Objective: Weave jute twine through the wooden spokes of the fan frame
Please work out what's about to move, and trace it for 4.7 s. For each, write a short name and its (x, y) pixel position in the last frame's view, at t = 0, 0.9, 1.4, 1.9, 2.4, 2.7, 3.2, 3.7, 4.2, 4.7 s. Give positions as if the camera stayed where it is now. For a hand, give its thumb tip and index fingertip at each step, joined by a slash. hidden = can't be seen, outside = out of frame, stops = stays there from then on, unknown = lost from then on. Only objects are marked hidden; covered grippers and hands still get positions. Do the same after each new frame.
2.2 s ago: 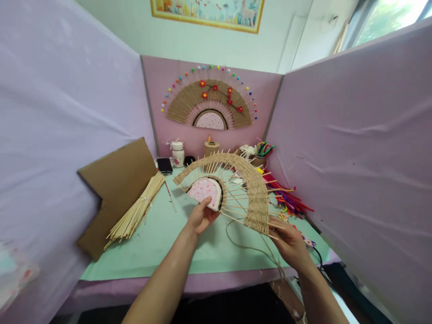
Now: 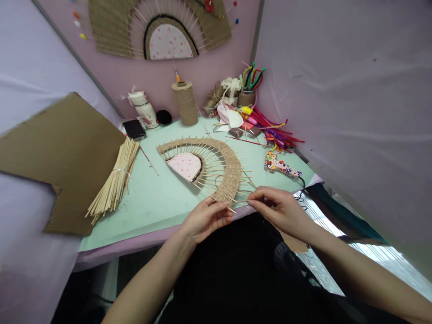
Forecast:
woven fan frame with wooden spokes: (206, 169) (205, 173) (204, 173) (202, 173) (202, 174) (200, 176) (199, 178) (198, 180) (194, 181) (190, 182)
loose strand of jute twine: (245, 192) (250, 184) (249, 181) (250, 182) (248, 178) (248, 178) (248, 179) (248, 178) (242, 176) (238, 169)
left hand: (230, 202)/(227, 203) (232, 208)/(233, 205) (230, 211)/(227, 209) (225, 210)/(222, 208) (220, 205)/(224, 203) (216, 208)/(223, 200) (214, 211)/(222, 199) (211, 213)/(221, 201) (203, 212)/(216, 200) (190, 213)/(206, 198)
right hand: (251, 202)/(249, 205) (239, 199)/(244, 207) (249, 194)/(249, 197) (247, 194)/(249, 200) (235, 192)/(240, 201) (234, 193)/(240, 202) (236, 195)/(241, 202) (245, 196)/(245, 199) (233, 189)/(236, 196) (226, 187)/(227, 183)

